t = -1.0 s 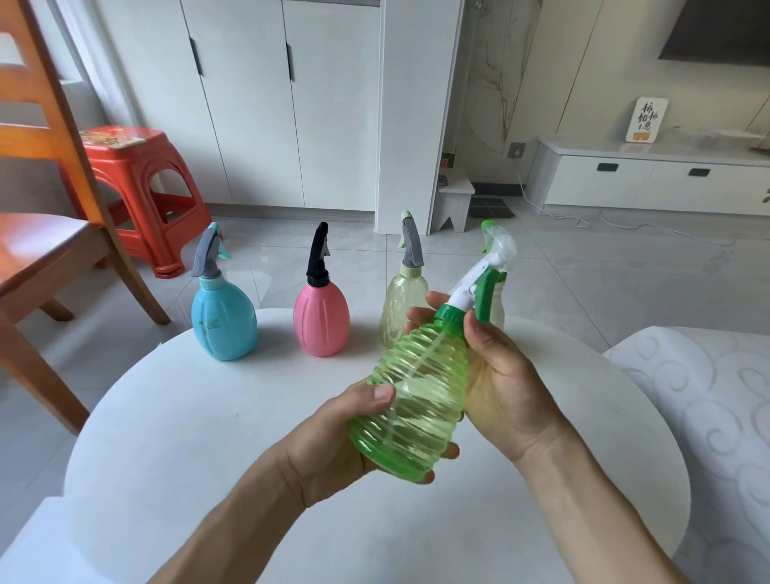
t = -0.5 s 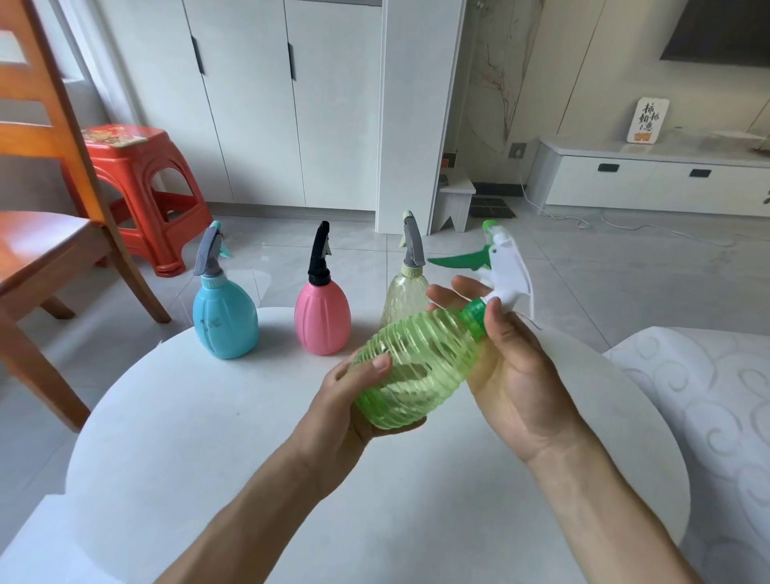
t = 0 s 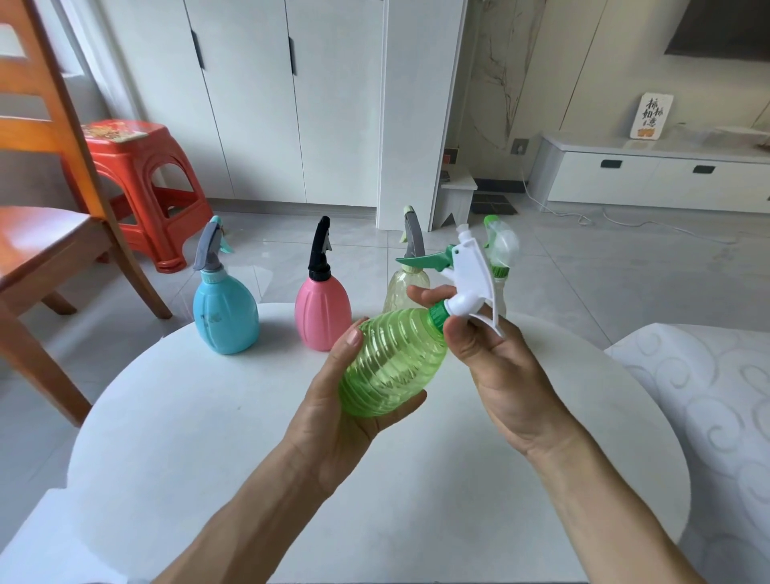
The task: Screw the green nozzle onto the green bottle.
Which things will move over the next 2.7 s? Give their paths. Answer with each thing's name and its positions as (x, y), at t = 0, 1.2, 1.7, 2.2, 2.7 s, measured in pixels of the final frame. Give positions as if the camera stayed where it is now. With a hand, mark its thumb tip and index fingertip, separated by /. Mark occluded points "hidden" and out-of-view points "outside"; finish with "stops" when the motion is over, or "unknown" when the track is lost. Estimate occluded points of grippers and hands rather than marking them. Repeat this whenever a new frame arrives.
green ribbed spray bottle with white and green nozzle: (407, 353) (401, 351) (601, 309) (574, 310) (565, 317)
left hand: (364, 337)/(385, 328) (385, 339)/(368, 319) (372, 342)/(368, 320) (388, 365)/(392, 332) (397, 369)/(404, 337)
right hand: (449, 312)/(420, 295) (458, 317)/(438, 313) (631, 250)/(626, 261) (577, 266)/(586, 284) (566, 286)/(580, 285)

